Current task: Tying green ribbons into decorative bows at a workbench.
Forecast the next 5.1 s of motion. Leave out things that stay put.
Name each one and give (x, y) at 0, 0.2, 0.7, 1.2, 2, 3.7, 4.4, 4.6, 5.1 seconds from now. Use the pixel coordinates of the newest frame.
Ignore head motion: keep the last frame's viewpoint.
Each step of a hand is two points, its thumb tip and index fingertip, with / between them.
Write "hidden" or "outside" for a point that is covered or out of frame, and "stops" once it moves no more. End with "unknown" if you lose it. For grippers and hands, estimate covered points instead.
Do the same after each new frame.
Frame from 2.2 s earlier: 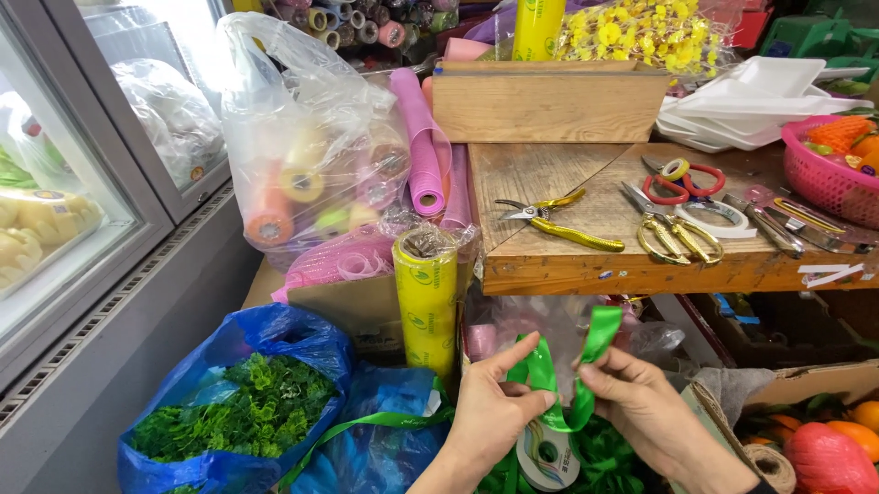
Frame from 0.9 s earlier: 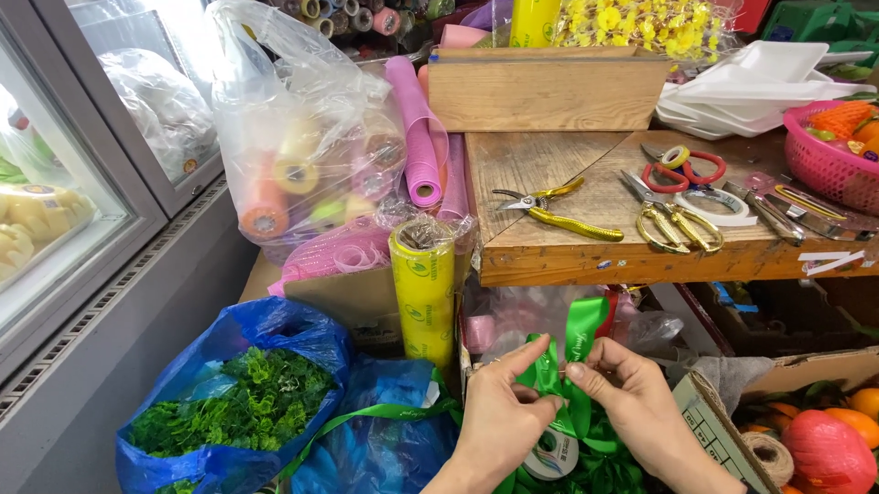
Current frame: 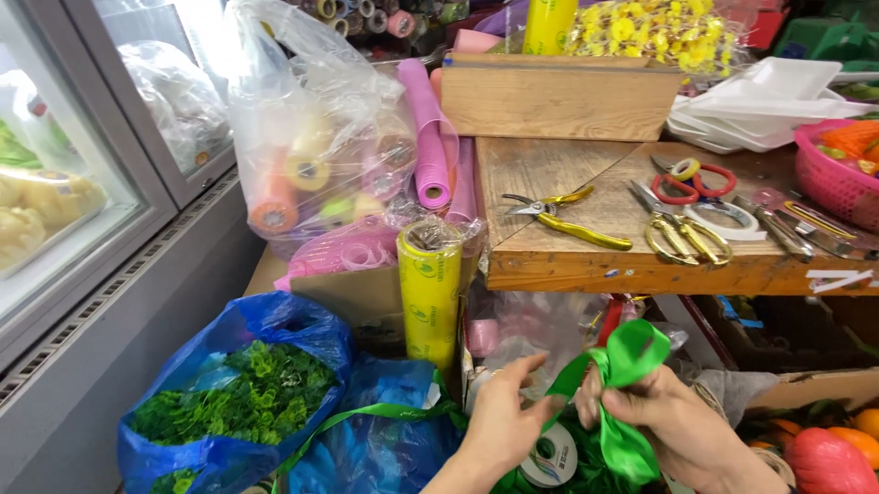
green satin ribbon bow: (613, 384) (605, 387) (600, 378) (586, 378) (581, 383) (561, 482) (582, 379) stops
left hand: (560, 397)/(546, 358) (557, 384)/(561, 385) (562, 397)/(561, 365) (565, 401)/(565, 355) (569, 408)/(567, 359) (595, 440)/(593, 449) (538, 373)/(525, 347) (543, 382)/(546, 350) (551, 389)/(552, 354)
right hand: (601, 386)/(597, 400) (590, 400)/(582, 415) (593, 374)/(590, 382) (579, 380)/(564, 365) (562, 390)/(550, 370) (533, 487)/(527, 487) (578, 374)/(567, 370) stops

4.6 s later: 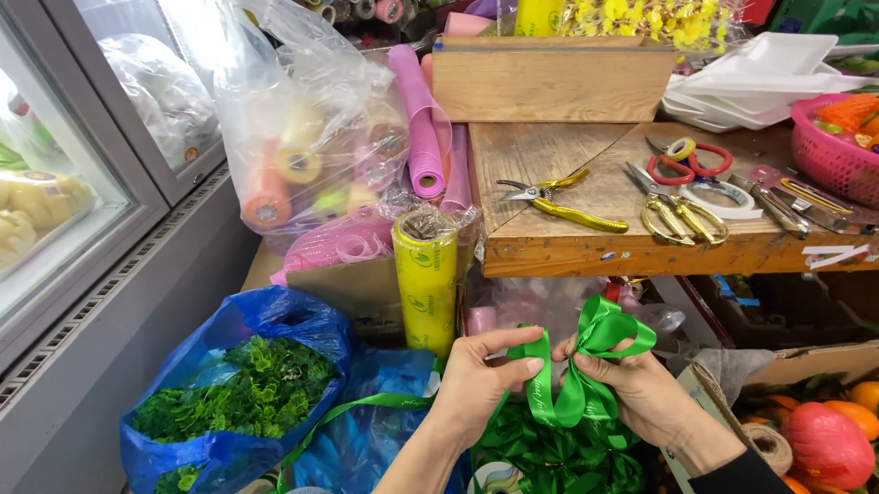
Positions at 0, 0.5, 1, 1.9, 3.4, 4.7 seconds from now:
green satin ribbon bow: (582, 360) (581, 361) (570, 370) (612, 380) (579, 376) (552, 442)
left hand: (540, 365)/(543, 334) (548, 373)/(549, 338) (543, 375)/(553, 343) (551, 375)/(555, 369) (557, 385)/(560, 342) (493, 347)/(468, 325)
right hand: (578, 355)/(565, 353) (576, 355)/(563, 350) (559, 365)/(550, 356) (595, 386)/(585, 375) (565, 372)/(558, 363) unknown

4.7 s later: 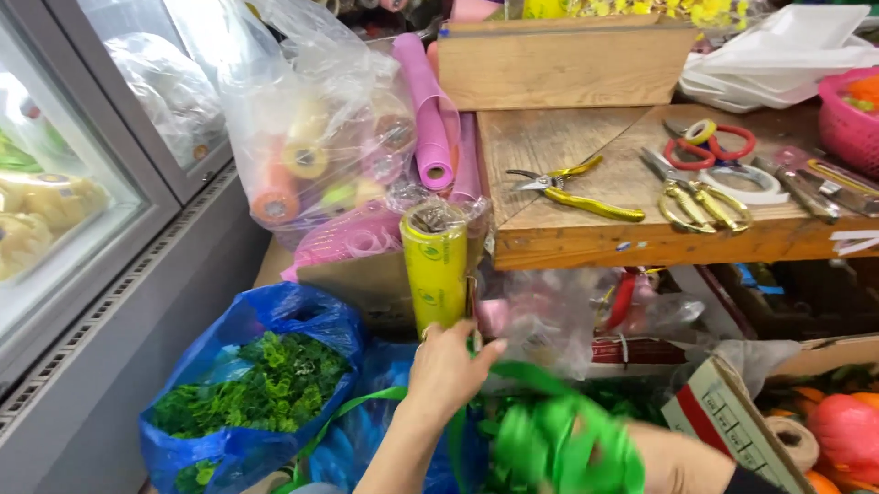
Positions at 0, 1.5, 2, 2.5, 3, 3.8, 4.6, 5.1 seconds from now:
green satin ribbon bow: (566, 442) (603, 368) (603, 368) (596, 367) (585, 380) (586, 379) (583, 374) (538, 348)
left hand: (503, 344)/(478, 322) (557, 373)/(557, 347) (563, 378)/(566, 345) (566, 375)/(566, 338) (565, 394)/(582, 357) (587, 383)/(563, 374) (570, 373)/(553, 368) (525, 351)/(515, 345)

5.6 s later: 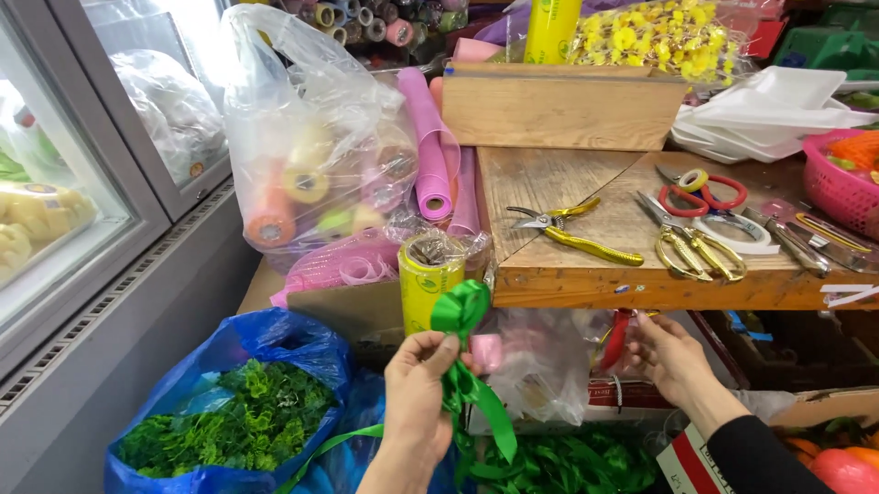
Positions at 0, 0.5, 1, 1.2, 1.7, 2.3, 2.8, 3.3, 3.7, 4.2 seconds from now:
green satin ribbon bow: (461, 343) (500, 352) (443, 332) (427, 329) (414, 330) (419, 332) (435, 334) (461, 356) (481, 360) (499, 371)
yellow-handled pliers: (563, 228) (563, 228) (563, 228) (563, 228) (565, 269) (559, 286) (574, 228) stops
gold twist tie: (635, 318) (534, 355) (495, 352) (482, 350) (466, 347) (470, 343) (474, 340) (538, 386) (535, 367) (525, 371)
left hand: (457, 338)/(445, 343) (501, 352)/(493, 348) (438, 332)/(437, 339) (425, 329)/(420, 338) (411, 327)/(402, 339) (417, 327)/(409, 338) (441, 333)/(435, 342) (460, 352)/(450, 359) (479, 360)/(469, 360) (498, 370)/(486, 371)
right hand: (640, 321)/(646, 318) (551, 359)/(545, 350) (578, 262)/(587, 193) (570, 250)/(577, 188) (622, 281)/(589, 258) (564, 321)/(580, 289) (499, 341)/(483, 346) (538, 393)/(532, 402) (522, 385)/(514, 398) (541, 367)/(526, 373)

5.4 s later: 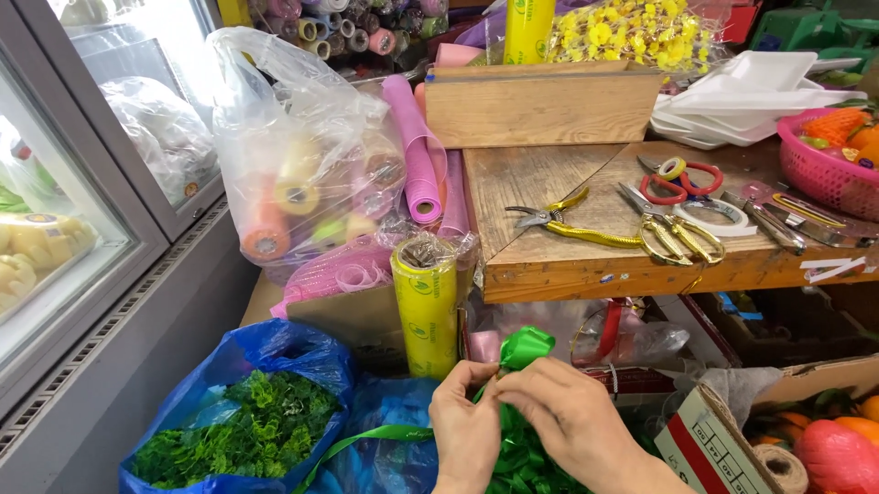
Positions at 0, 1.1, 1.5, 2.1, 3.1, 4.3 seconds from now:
green satin ribbon bow: (519, 368) (522, 370) (519, 365) (510, 355) (548, 392) (557, 376)
gold twist tie: hidden (526, 368) (537, 368) (529, 368) (579, 358) (506, 398)
left hand: (499, 387)/(501, 373) (513, 379)/(512, 379) (517, 371)/(516, 360) (507, 359)/(504, 352) (553, 400)/(550, 374) (543, 390)/(549, 399)
right hand: (508, 395)/(494, 391) (535, 373)/(534, 382) (552, 369)/(547, 377) (549, 394)/(542, 352) (560, 381)/(552, 383) (562, 385)/(571, 401)

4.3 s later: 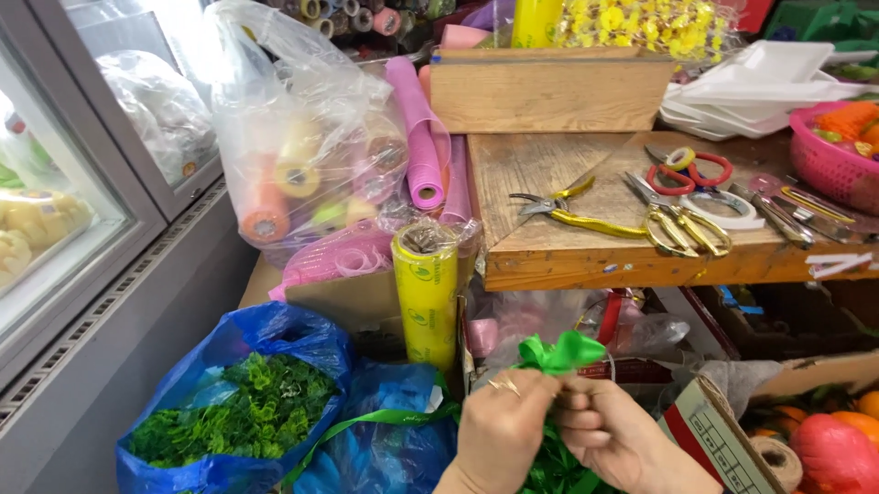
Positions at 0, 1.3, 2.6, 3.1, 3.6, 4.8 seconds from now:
green satin ribbon bow: (558, 365) (549, 368) (555, 372) (539, 366) (559, 382) (540, 366)
gold twist tie: (505, 386) (541, 378) (547, 371) (533, 368) (564, 388) (537, 371)
left hand: (544, 378)/(550, 387) (541, 388)/(538, 375) (545, 381)/(543, 370) (535, 376)/(529, 366) (553, 389)/(554, 382) (531, 375)/(529, 365)
right hand: (562, 374)/(571, 390) (555, 375)/(559, 391) (557, 371)/(564, 389) (549, 394)/(548, 369) (570, 386)/(574, 393) (594, 361)/(593, 361)

